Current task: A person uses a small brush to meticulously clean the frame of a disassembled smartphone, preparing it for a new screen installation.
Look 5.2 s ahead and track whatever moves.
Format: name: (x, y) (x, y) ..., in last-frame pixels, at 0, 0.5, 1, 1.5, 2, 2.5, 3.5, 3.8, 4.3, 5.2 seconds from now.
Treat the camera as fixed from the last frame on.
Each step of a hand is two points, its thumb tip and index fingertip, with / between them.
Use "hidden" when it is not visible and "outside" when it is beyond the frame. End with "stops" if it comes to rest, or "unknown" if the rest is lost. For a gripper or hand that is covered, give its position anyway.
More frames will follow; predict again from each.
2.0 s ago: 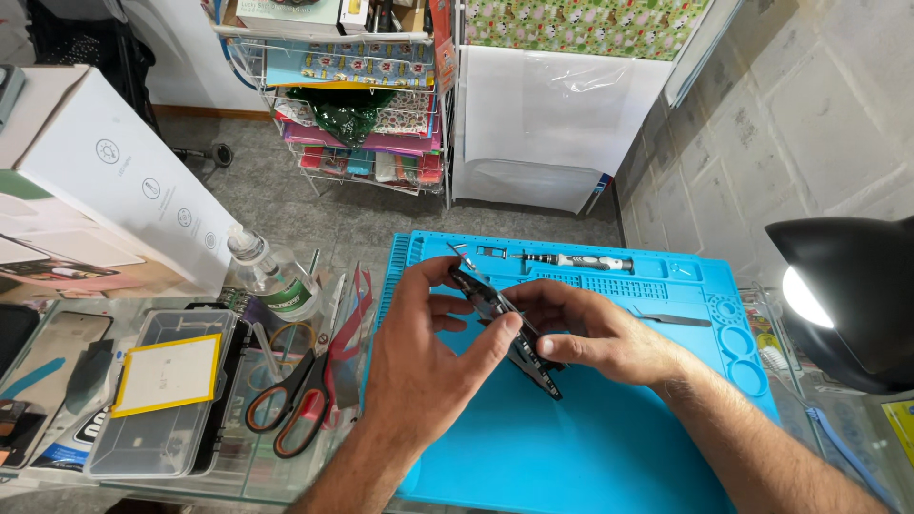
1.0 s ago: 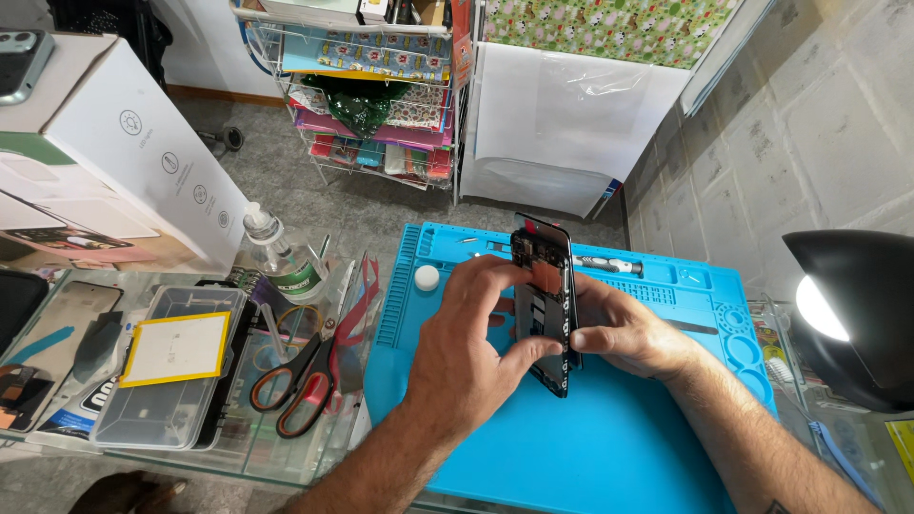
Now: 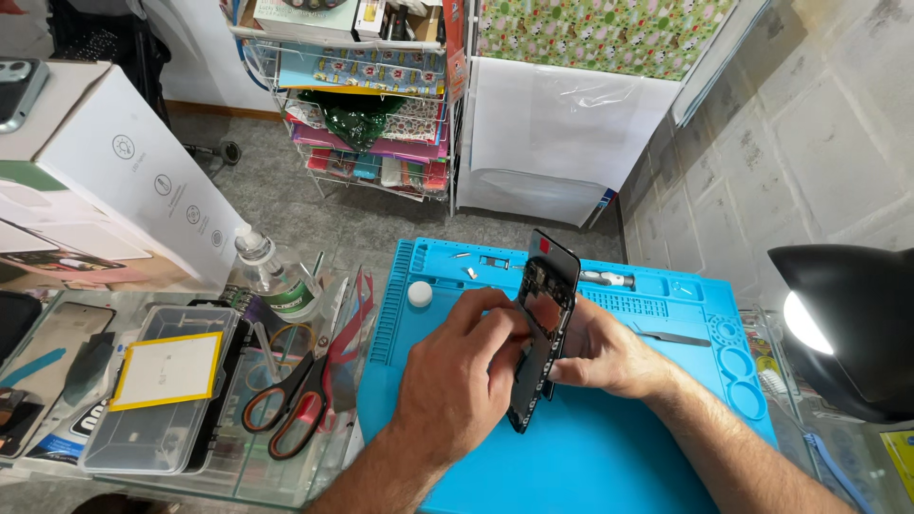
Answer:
black smartphone frame: (537, 346) (530, 344) (528, 338) (526, 333) (530, 330) (496, 345) (430, 374) (453, 377) (456, 395) (450, 395)
phone screen with red tab: (560, 303) (561, 302) (561, 302) (563, 300) (570, 300) (505, 356) (476, 358) (499, 353) (501, 375) (500, 394)
left hand: (521, 349)/(528, 336) (514, 345)/(519, 340) (507, 349)/(507, 339) (506, 349)/(512, 333) (479, 363)/(493, 345) (453, 418)/(459, 408) (488, 422)/(434, 307) (481, 443)/(443, 292) (508, 475)/(461, 316) (516, 482)/(467, 320)
right hand: (549, 377)/(527, 322) (543, 379)/(523, 321) (534, 381)/(524, 322) (534, 374)/(524, 323) (547, 375)/(518, 315) (523, 430)/(507, 329) (502, 427)/(489, 328) (522, 431)/(504, 335) (521, 457)/(518, 354) (515, 466)/(509, 349)

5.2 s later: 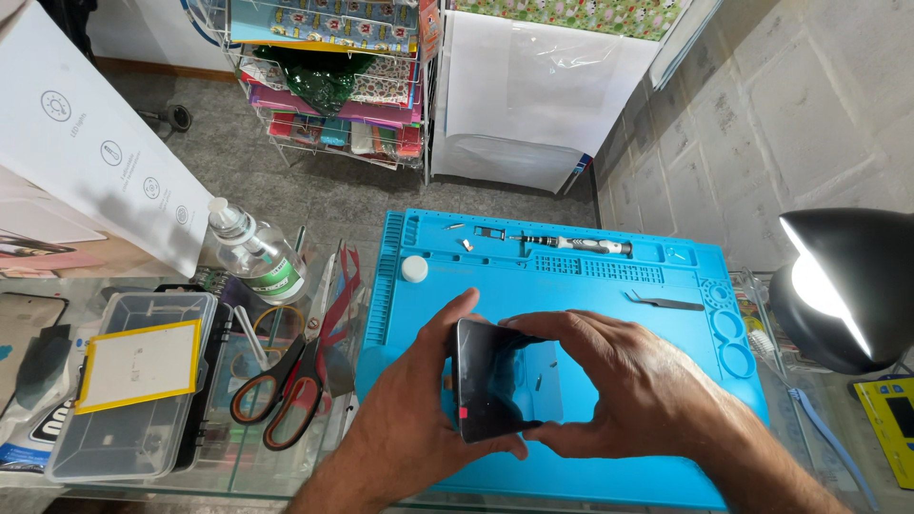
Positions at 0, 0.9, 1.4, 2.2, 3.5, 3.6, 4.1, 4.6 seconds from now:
black smartphone frame: (454, 383) (473, 386) (486, 381) (484, 381) (428, 381) stops
phone screen with red tab: (507, 378) (548, 379) (579, 366) (617, 382) (606, 377) (598, 381) (552, 455) (537, 482)
left hand: (528, 467)/(466, 302) (526, 462)/(484, 337) (517, 462)/(473, 336) (506, 458)/(465, 333) (441, 457)/(384, 321) (452, 435)/(432, 335) (499, 444)/(564, 410) (488, 465)/(582, 435)
right hand: (526, 450)/(514, 331) (575, 448)/(559, 337) (598, 438)/(583, 320) (638, 447)/(629, 323) (662, 405)/(555, 388) (654, 406)/(545, 400) (601, 458)/(510, 427) outside/(572, 430)

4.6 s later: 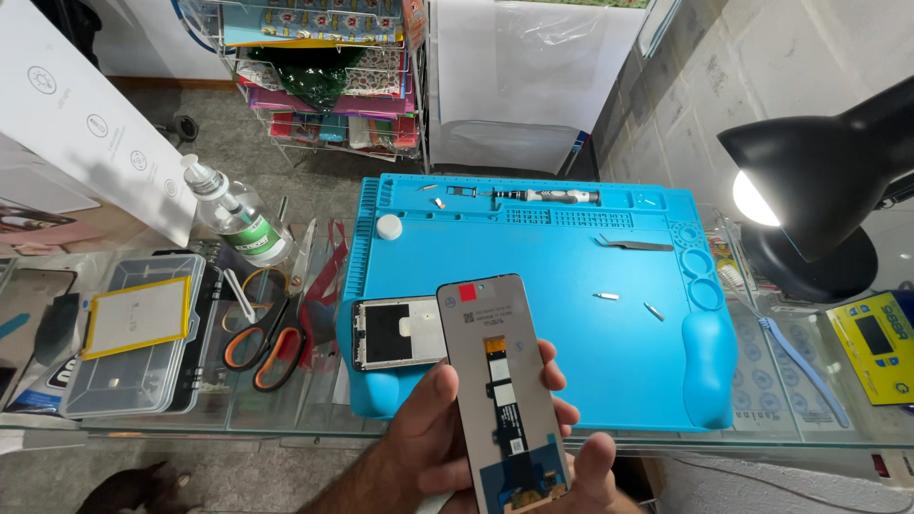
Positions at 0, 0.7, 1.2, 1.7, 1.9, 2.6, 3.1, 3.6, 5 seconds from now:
phone screen with red tab: (501, 393) (465, 368) (474, 354) (423, 367) (398, 398) (330, 394) (381, 270) (365, 277) (384, 375)
phone screen with curled orange flex cable: hidden hidden (138, 348) (138, 348) hidden hidden hidden outside (565, 349)
left hand: (452, 376)/(546, 354) (406, 357)/(505, 328) (418, 345)/(506, 317) (367, 366)/(456, 313) (338, 411)/(440, 350) (280, 384)/(335, 383) (377, 406)/(408, 380) (352, 445)/(414, 421) (322, 357)/(431, 335)
right hand: (605, 437)/(546, 360) (713, 390)/(710, 424) unknown

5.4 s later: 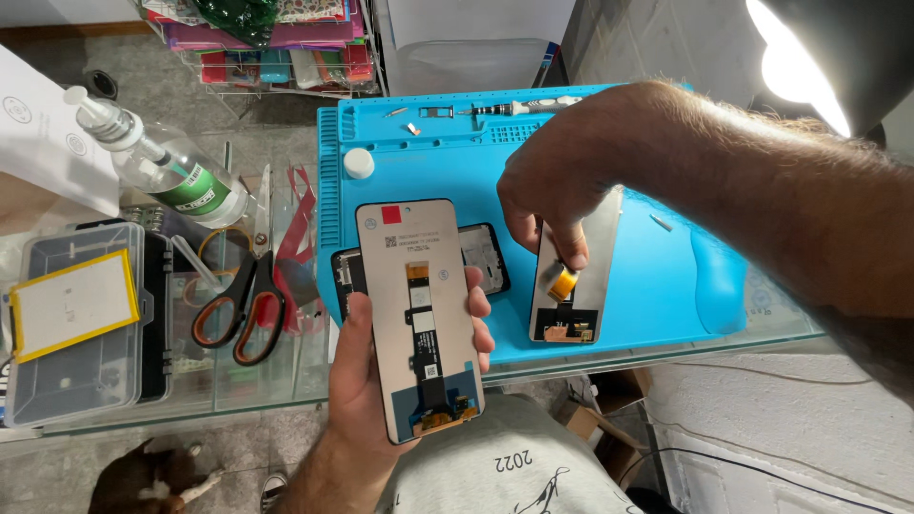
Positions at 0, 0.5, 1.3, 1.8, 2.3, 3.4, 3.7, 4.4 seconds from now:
phone screen with red tab: (421, 320) (432, 310) (430, 313) (426, 313) (430, 313) (436, 304) stops
phone screen with curled orange flex cable: (576, 264) (556, 270) stops
left hand: (352, 307)/(458, 264) (366, 298)/(478, 266) (364, 303)/(483, 281) (362, 305)/(483, 283) (362, 309)/(485, 284) (372, 289)/(485, 272) stops
right hand: (576, 283)/(556, 268) (556, 255)/(510, 250) (527, 200)/(504, 201) (542, 133)/(495, 160) (546, 128)/(493, 165) (536, 140)/(491, 169) stops

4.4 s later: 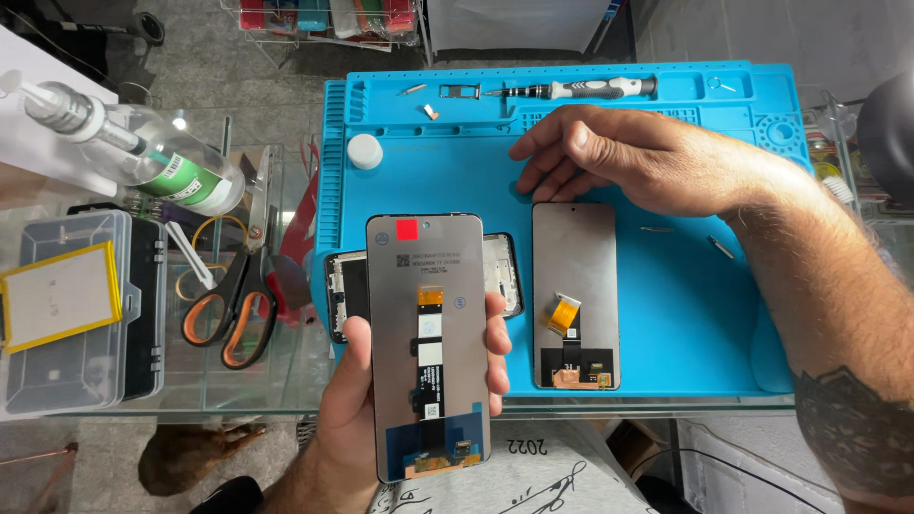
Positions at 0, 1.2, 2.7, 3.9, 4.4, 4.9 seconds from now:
right hand: (573, 152)/(518, 172) (563, 205)/(519, 177) (607, 344)/(582, 279) (596, 325)/(577, 263) stops

